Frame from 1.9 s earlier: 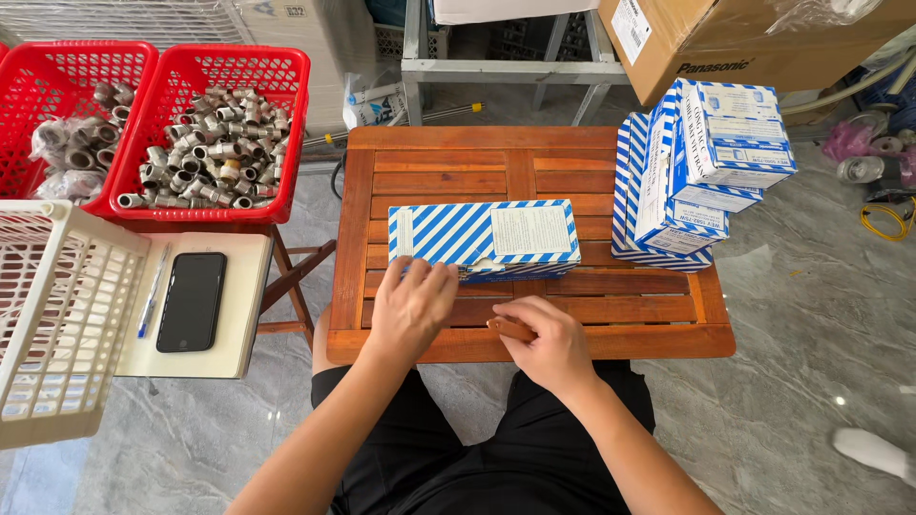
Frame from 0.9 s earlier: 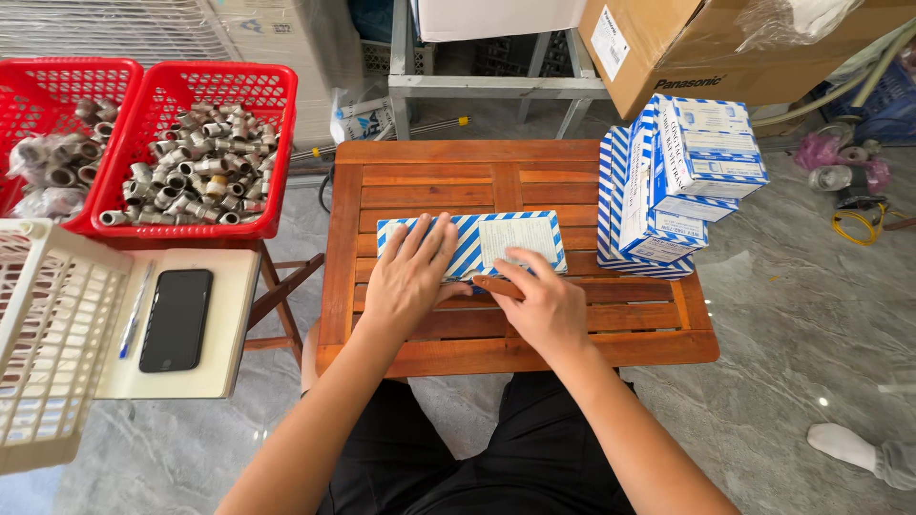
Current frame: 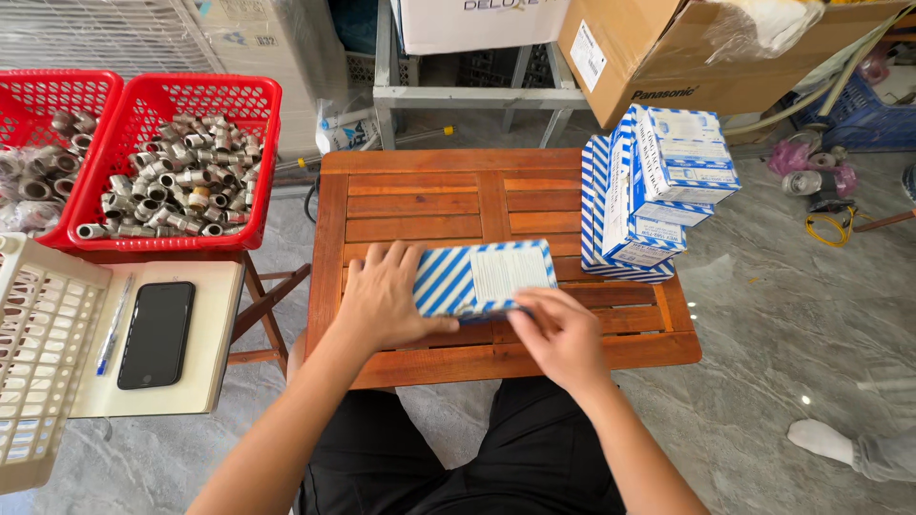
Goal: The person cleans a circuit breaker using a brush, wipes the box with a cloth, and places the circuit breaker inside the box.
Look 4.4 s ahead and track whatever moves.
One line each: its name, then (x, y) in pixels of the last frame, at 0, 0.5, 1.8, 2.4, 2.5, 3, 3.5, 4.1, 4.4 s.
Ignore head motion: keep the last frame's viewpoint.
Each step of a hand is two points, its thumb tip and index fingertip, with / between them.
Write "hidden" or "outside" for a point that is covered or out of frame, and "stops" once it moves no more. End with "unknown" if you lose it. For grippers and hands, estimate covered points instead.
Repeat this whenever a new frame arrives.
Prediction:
blue and white striped Panasonic breaker box: (461, 282) (470, 297) stops
small paintbrush with orange handle: (537, 315) (631, 312) (601, 282) (576, 308) (629, 317) (434, 345) (528, 341) (582, 276) (392, 306)
left hand: (465, 329)/(424, 253) (432, 348)/(380, 250) (435, 352)/(382, 268) (433, 351)/(381, 267) (433, 352)/(380, 267) (430, 345)/(379, 264) (433, 350)/(380, 265) (432, 351)/(379, 266) (429, 341)/(382, 268)
right hand: (509, 310)/(510, 300) (622, 289)/(584, 297) (574, 271)/(573, 274) (559, 303)/(547, 304) (605, 308)/(605, 308) (408, 331)/(403, 339) (499, 324)/(494, 324) (564, 267)/(562, 272) (370, 299)/(358, 298)

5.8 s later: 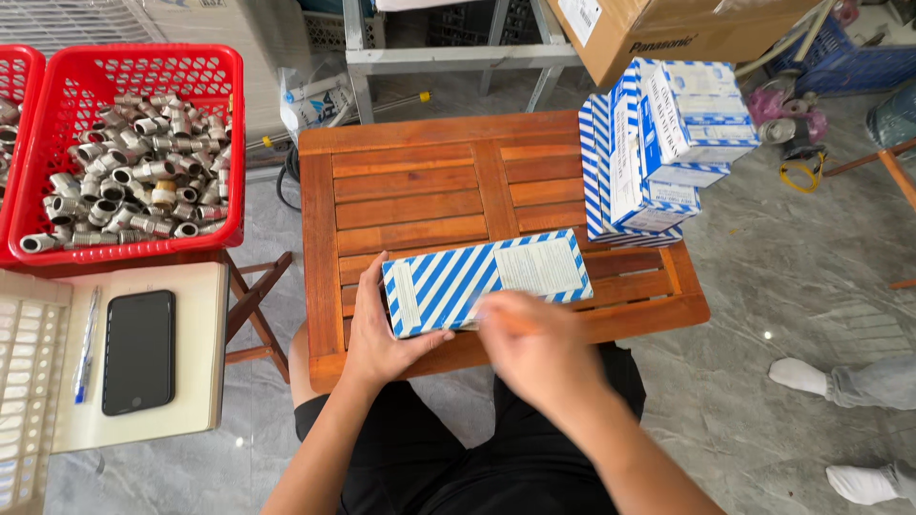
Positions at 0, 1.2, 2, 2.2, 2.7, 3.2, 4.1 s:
small paintbrush with orange handle: (508, 320) (562, 301) (601, 245) (524, 260) (607, 256) (428, 328) (411, 288)
right hand: (487, 308)/(475, 308) (542, 296)/(533, 288) (573, 242)/(568, 247) (507, 249)/(502, 255) (583, 248)/(581, 252) (403, 325)/(394, 321) (392, 298)/(394, 308)

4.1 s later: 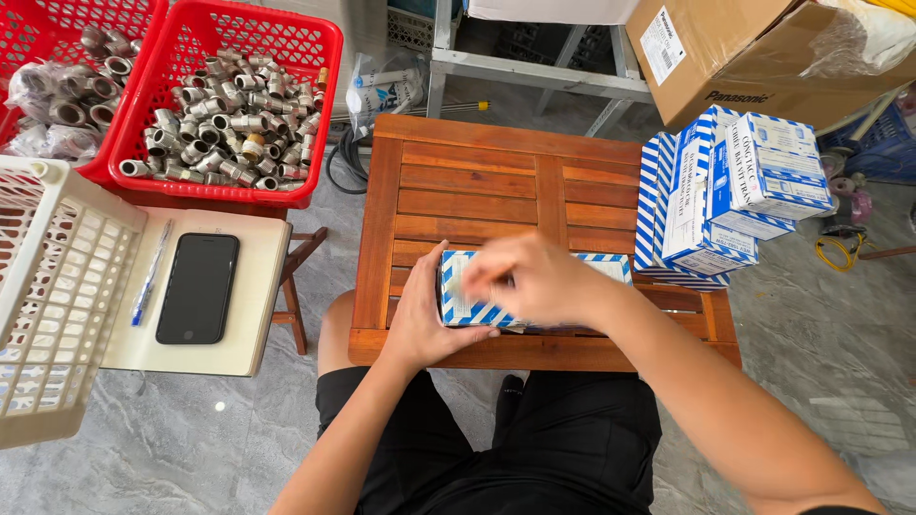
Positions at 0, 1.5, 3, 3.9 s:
small paintbrush with orange handle: (482, 279) (582, 258) (664, 235) (663, 314)
right hand: (463, 284)/(461, 295) (561, 261)/(553, 269) (641, 234)/(633, 243) (643, 331)/(640, 348)

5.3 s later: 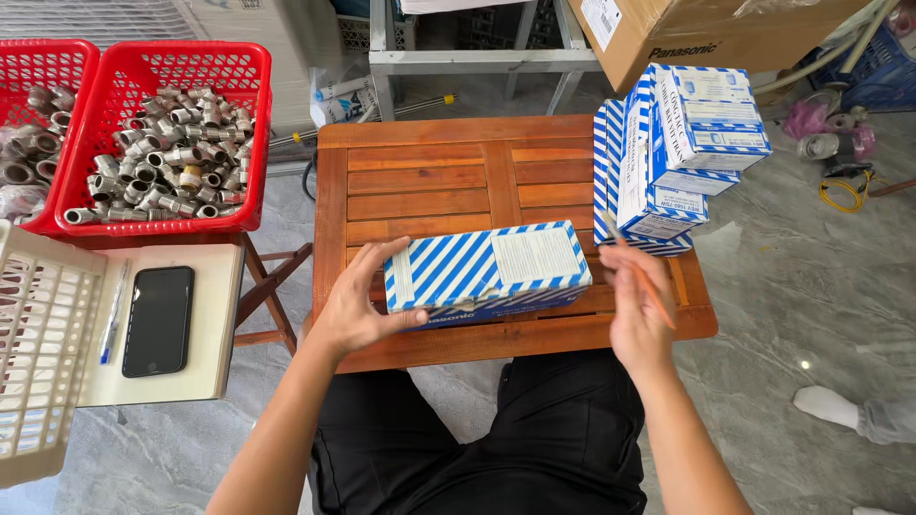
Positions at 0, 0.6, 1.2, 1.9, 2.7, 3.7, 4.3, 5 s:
blue and white striped Panasonic breaker box: (487, 275) (477, 243) (479, 253) stops
small paintbrush with orange handle: (637, 272) (572, 201) (586, 200) (386, 205) (449, 235) (513, 230) (559, 209) (591, 183)
left hand: (428, 321)/(408, 244) (437, 291)/(402, 210) (431, 296)/(390, 226) stops
right hand: (624, 267)/(610, 250) (561, 204)/(550, 189) (567, 194)/(564, 186) (370, 206)/(368, 212) (436, 249)/(435, 254) (488, 244)/(493, 257) (535, 220)/(540, 234) (571, 186)/(566, 196)

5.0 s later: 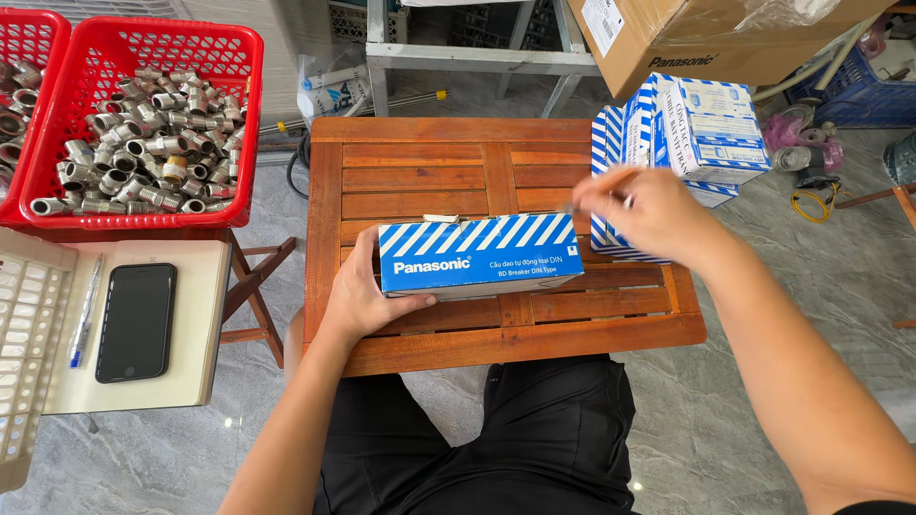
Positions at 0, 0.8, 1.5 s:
small paintbrush with orange handle: (598, 190) (379, 231) (397, 249)
right hand: (578, 193)/(571, 202) (364, 225)/(364, 255) (395, 238)/(401, 288)

